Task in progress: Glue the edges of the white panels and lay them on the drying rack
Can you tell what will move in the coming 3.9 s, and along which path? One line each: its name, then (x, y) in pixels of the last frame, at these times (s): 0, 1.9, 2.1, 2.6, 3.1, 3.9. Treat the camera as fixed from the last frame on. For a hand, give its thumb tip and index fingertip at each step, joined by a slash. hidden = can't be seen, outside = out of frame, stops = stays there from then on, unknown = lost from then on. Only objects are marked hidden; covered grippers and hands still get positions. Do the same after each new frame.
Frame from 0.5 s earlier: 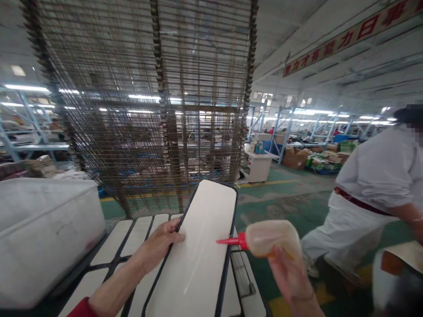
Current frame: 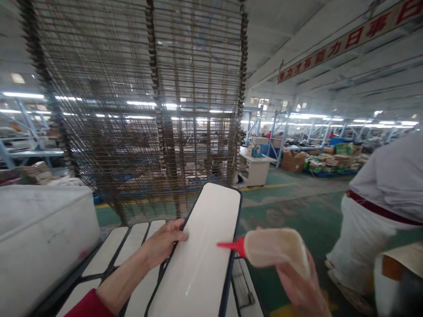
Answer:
glue squeeze bottle with red nozzle: (272, 248) (365, 279) (335, 247) (301, 222) (303, 248) (265, 262)
white panel with dark border: (200, 255) (235, 250) (224, 257) (225, 249) (224, 248) (211, 259)
left hand: (190, 243)/(198, 229) (231, 240)/(229, 235) (220, 238)/(223, 229) (218, 233)/(224, 223) (219, 233)/(223, 221) (204, 242)/(209, 227)
right hand: (278, 264)/(278, 237) (382, 285)/(381, 276) (344, 249)/(347, 240) (305, 225)/(312, 212) (309, 254)/(307, 234) (274, 257)/(276, 234)

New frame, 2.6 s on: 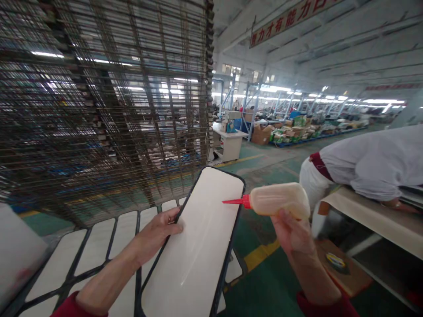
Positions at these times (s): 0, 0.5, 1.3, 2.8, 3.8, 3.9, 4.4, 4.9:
glue squeeze bottle with red nozzle: (276, 200) (277, 226) (241, 251) (220, 213) (227, 210) (223, 220) (278, 208) (274, 220)
white panel with dark border: (197, 245) (196, 245) (179, 266) (157, 281) (188, 263) (187, 262) (145, 271) (119, 273)
left hand: (187, 230)/(195, 214) (187, 230)/(194, 211) (166, 250)/(174, 225) (141, 272)/(145, 247) (172, 254)/(174, 236) (172, 252)/(174, 235) (126, 273)/(125, 259) (101, 290)/(96, 280)
right hand: (281, 204)/(286, 187) (284, 234)/(280, 210) (251, 247)/(251, 216) (223, 217)/(229, 201) (229, 217)/(235, 200) (230, 222)/(232, 205) (283, 206)/(276, 198) (281, 219)/(272, 215)

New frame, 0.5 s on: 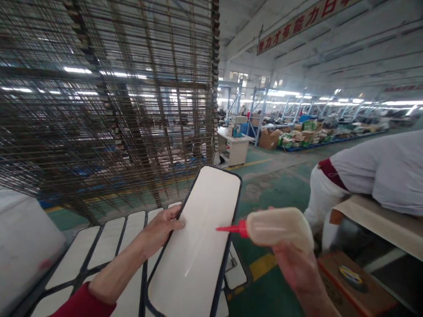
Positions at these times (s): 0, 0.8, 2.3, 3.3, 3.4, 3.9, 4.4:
glue squeeze bottle with red nozzle: (276, 228) (240, 250) (222, 214) (228, 212) (224, 221) (281, 212) (278, 225)
white panel with dark border: (198, 242) (181, 260) (161, 274) (190, 260) (189, 259) (151, 266) (127, 267)
left hand: (190, 228)/(197, 211) (170, 244)/(178, 223) (147, 263)/(152, 242) (176, 250)/(178, 233) (176, 248)/(178, 232) (134, 267)/(133, 253) (111, 282)/(107, 271)
right hand: (282, 235)/(280, 213) (249, 246)/(251, 218) (224, 217)/(231, 203) (230, 219)/(237, 203) (231, 222)/(234, 207) (286, 210)/(279, 202) (285, 224)/(275, 220)

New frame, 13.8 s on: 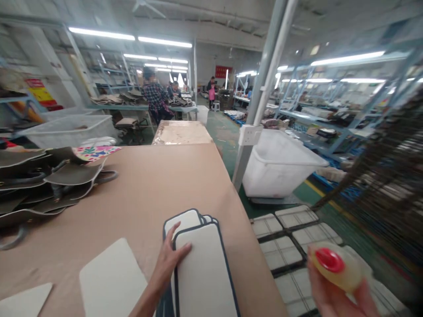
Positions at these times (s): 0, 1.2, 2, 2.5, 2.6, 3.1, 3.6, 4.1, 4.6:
white panel with dark border: (204, 275) hidden hidden hidden hidden hidden hidden hidden outside

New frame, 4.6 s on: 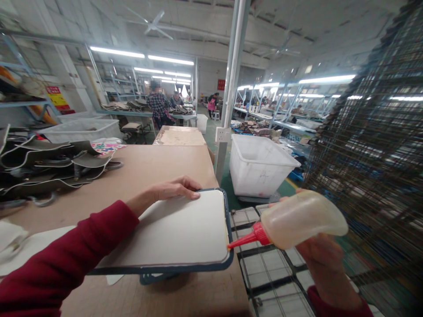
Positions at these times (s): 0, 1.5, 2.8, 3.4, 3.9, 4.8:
glue squeeze bottle with red nozzle: (301, 220) (286, 203) (260, 200) (263, 208) (262, 214) (260, 217)
white panel with dark border: (173, 232) (177, 228) (177, 230) (183, 224) (184, 215) (181, 208)
left hand: (201, 198)/(201, 203) (193, 181)/(194, 182) (188, 177)/(188, 179) (187, 174)/(190, 174) (184, 172)/(189, 173) (175, 172)/(179, 171)
right hand: (314, 228)/(301, 196) (288, 208)/(304, 192) (261, 203)/(269, 186) (264, 212)/(268, 192) (265, 218)/(266, 194) (260, 221)/(264, 198)

